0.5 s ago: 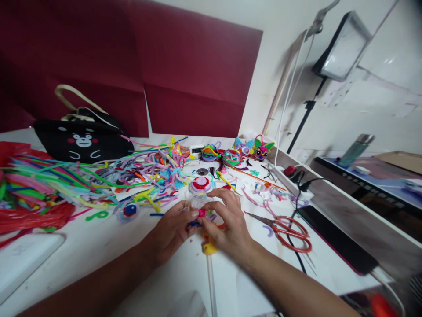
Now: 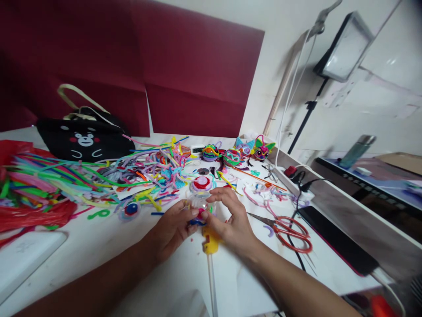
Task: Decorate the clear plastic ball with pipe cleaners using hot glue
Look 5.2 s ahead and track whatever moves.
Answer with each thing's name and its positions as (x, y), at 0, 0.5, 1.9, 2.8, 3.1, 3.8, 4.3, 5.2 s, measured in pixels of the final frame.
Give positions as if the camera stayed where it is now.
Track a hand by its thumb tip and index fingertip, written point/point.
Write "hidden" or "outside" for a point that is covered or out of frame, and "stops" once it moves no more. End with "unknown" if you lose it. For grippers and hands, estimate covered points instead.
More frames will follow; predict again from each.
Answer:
left hand: (203, 211)/(195, 208) (202, 211)/(194, 209) (202, 212)/(195, 207) (203, 212)/(200, 205) (204, 213)/(204, 203) (206, 211)/(202, 198) stops
right hand: (204, 213)/(206, 203) (206, 213)/(207, 200) (201, 216)/(210, 196) (202, 214)/(211, 196) (204, 212)/(211, 195) (206, 211)/(214, 191) (215, 204)/(216, 191) (212, 208)/(212, 192)

